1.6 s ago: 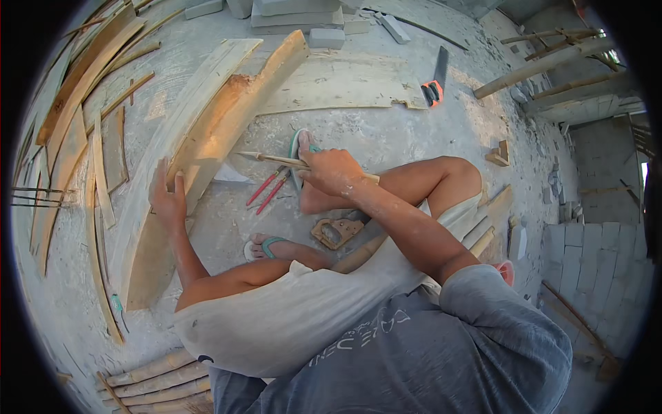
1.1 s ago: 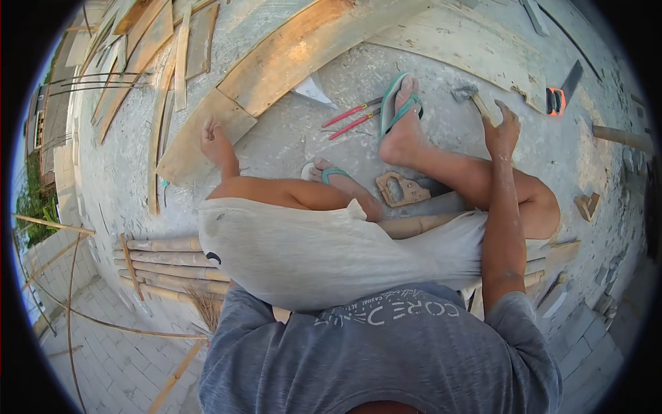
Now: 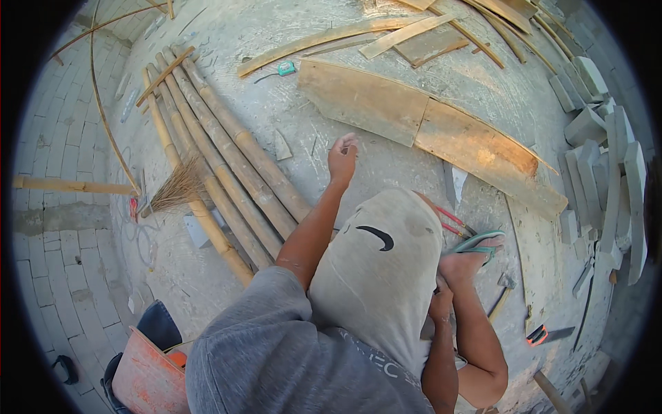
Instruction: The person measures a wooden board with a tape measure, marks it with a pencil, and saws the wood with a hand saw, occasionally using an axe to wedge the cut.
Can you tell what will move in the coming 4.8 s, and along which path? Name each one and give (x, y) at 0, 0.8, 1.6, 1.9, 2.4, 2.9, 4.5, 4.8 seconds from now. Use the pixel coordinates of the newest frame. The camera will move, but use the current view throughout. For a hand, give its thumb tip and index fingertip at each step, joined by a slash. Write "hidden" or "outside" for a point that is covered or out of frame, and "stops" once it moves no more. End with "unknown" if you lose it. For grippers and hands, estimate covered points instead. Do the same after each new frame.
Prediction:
wooden formwork board assembly: (434, 126) (433, 150) (426, 183) (426, 183) (428, 195) (432, 196) (475, 177) (475, 177)
teal and pink tape measure: (286, 68) (286, 68) (286, 68) (286, 68) (282, 66) (305, 83) (314, 167) (346, 170)
left hand: (354, 144)/(353, 132) (302, 91)/(313, 95) (287, 67)/(270, 58) (285, 69)/(271, 65) (288, 73)/(272, 66) (311, 87)/(288, 78) (314, 166)/(296, 154) (336, 171)/(320, 152)
right hand: (426, 283)/(428, 278) (540, 229)/(532, 221) (539, 248)/(532, 241) (538, 236)/(534, 229) (533, 239)/(528, 232) (540, 240)/(534, 239) (397, 230)/(402, 220) (388, 194)/(381, 188)

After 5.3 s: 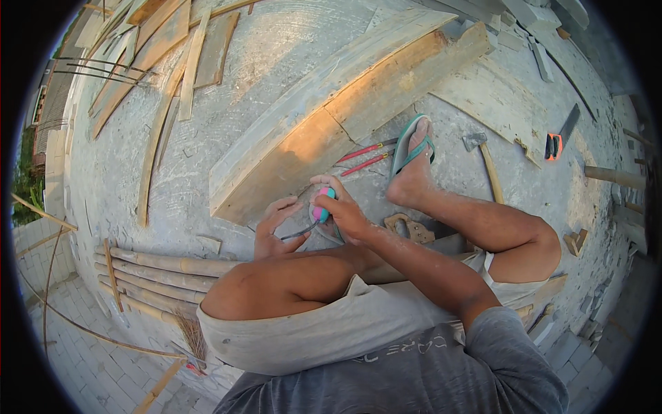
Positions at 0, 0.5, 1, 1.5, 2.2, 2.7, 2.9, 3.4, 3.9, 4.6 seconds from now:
wooden formwork board assembly: (331, 112) (324, 112) (338, 121) (284, 153) (326, 118) (343, 122) (343, 121) (340, 125) (317, 134) (322, 128)
teal and pink tape measure: (324, 205) (390, 201) (356, 204) (259, 200) (317, 144) (421, 49) (415, 48) (417, 49) (425, 43) (422, 43)
left hand: (296, 220)/(286, 197) (199, 183)/(205, 191) (209, 218)/(218, 219) (204, 214)/(190, 205) (194, 223)/(194, 210) (180, 208)/(186, 205) (180, 209)/(185, 206) (183, 206)/(193, 201) (145, 222)/(152, 218) (216, 56)/(217, 50)
right hand: (314, 198)/(313, 181) (390, 215)/(384, 176) (356, 195)/(335, 177) (245, 185)/(234, 168) (314, 149)/(303, 137) (409, 54)/(410, 49) (400, 51)/(402, 46) (404, 50)/(404, 47) (410, 47)/(414, 43) (408, 37)/(412, 32)

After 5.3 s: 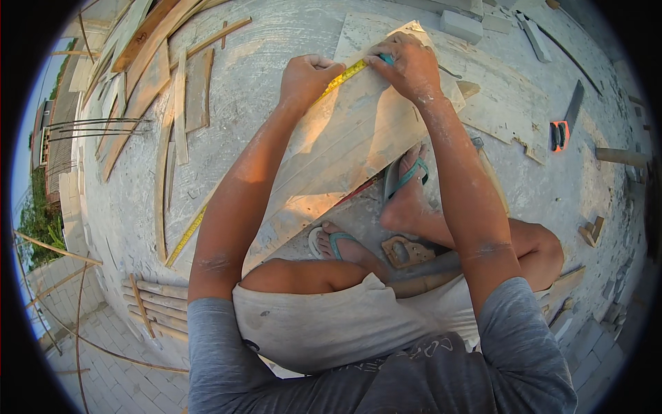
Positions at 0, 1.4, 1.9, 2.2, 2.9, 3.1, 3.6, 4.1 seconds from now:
wooden formwork board assembly: (316, 155) (305, 128) (298, 105) (304, 90) (317, 87) (316, 81) (263, 65) (236, 99)
teal and pink tape measure: (385, 60) (372, 235) (513, 240) (560, 324) (518, 336) (508, 338) (486, 341) (486, 341)
left hand: (343, 67)/(333, 69) (315, 51)/(312, 61) (303, 44)/(304, 56) (300, 38)/(301, 50) (304, 37)/(303, 47) (298, 33)/(295, 44) (240, 37)/(225, 56) (181, 44)/(192, 53)
right hand: (371, 58)/(377, 49) (370, 251)/(362, 222) (490, 239)/(523, 208) (562, 303)/(567, 312) (505, 328)/(507, 332) (502, 317)/(511, 320) (459, 310)/(474, 303) (429, 261)/(427, 248)

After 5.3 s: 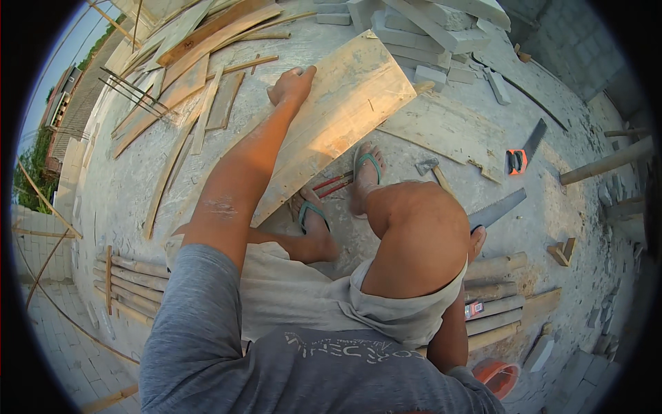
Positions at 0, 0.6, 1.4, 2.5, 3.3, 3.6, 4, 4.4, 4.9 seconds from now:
wooden formwork board assembly: (305, 135) (299, 123) (302, 124) (302, 126) (297, 123) (300, 123) (292, 127) (295, 127) (286, 135)
hand saw with wooden handle: (488, 215) (508, 205) (558, 176) (388, 119) (345, 128) (342, 110) (338, 104) (342, 92) (344, 109)
left hand: (310, 66)/(303, 74) (343, 75)/(336, 83) (339, 69)/(334, 73) (327, 70)/(321, 77) (331, 75)/(326, 80) (333, 76)/(327, 82) (332, 76)/(326, 81) (334, 86)/(328, 79) (333, 92)/(324, 82)
right hand: (476, 226)/(474, 223) (471, 274)/(462, 265) (543, 223)/(541, 212) (390, 161)/(395, 174) (344, 158)/(351, 171) (340, 138)/(346, 151) (339, 130)/(345, 146) (344, 115)/(353, 136) (350, 135)/(352, 148)

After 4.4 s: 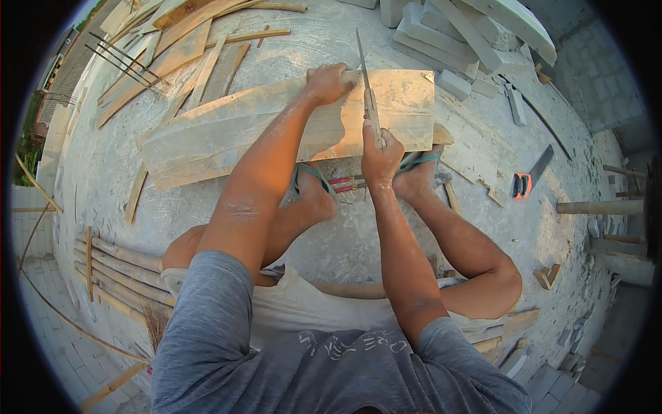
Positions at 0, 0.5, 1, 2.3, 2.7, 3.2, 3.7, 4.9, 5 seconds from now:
wooden formwork board assembly: (300, 119) (290, 126) (288, 125) (294, 128) (291, 130) (288, 130) (280, 129) (284, 129) (290, 131)
hand saw with wooden handle: (368, 93) (366, 113) (371, 135) (369, 99) (366, 96) (365, 106) (371, 153) (372, 156) (369, 124)
left hand: (352, 79)/(344, 69) (350, 85)/(340, 72) (351, 79)/(339, 67) (358, 85)/(345, 69) (357, 88)/(343, 68) (350, 87)/(338, 72) (344, 83)/(330, 68) (347, 86)/(331, 69) (353, 87)/(338, 72)
right hand: (367, 120)/(371, 144) (370, 144)/(368, 157) (373, 160)/(371, 173) (372, 119)/(373, 140) (369, 111)/(374, 132) (370, 129)/(373, 149) (373, 174)/(374, 187) (371, 164)/(373, 181) (372, 139)/(373, 155)

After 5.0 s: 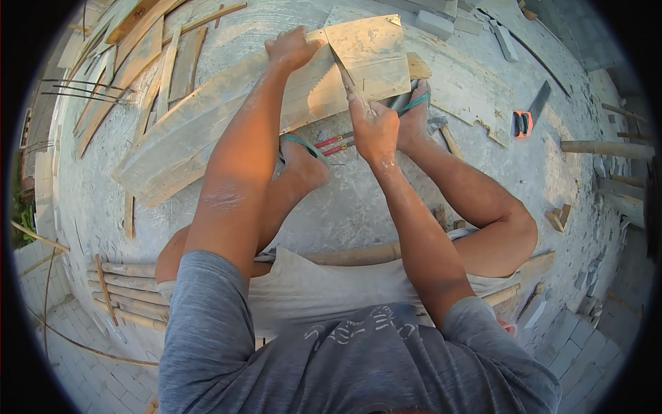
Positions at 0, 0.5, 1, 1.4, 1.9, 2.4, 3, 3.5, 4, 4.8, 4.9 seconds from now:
hand saw with wooden handle: (345, 77) (337, 72) (356, 112) (356, 110) (343, 79) (357, 99) (351, 113) (374, 136) (346, 112) (351, 117) (336, 91)
left hand: (322, 42)/(304, 30) (312, 40)/(294, 30) (310, 39)/(291, 29) (313, 36)/(292, 26) (336, 34)/(302, 34) (346, 24)/(317, 29) (339, 38)/(309, 29) (347, 30)/(316, 23) (335, 38)/(307, 31) (333, 35)/(301, 35) (338, 31)/(305, 32)
right hand: (353, 92)/(357, 109) (347, 91)/(355, 109) (363, 135)/(367, 153) (364, 140)/(370, 159) (351, 90)/(359, 103) (367, 117)/(373, 139) (360, 139)/(367, 158) (379, 155)/(382, 171) (354, 134)/(362, 152) (361, 144)/(370, 162) (344, 102)/(355, 119)

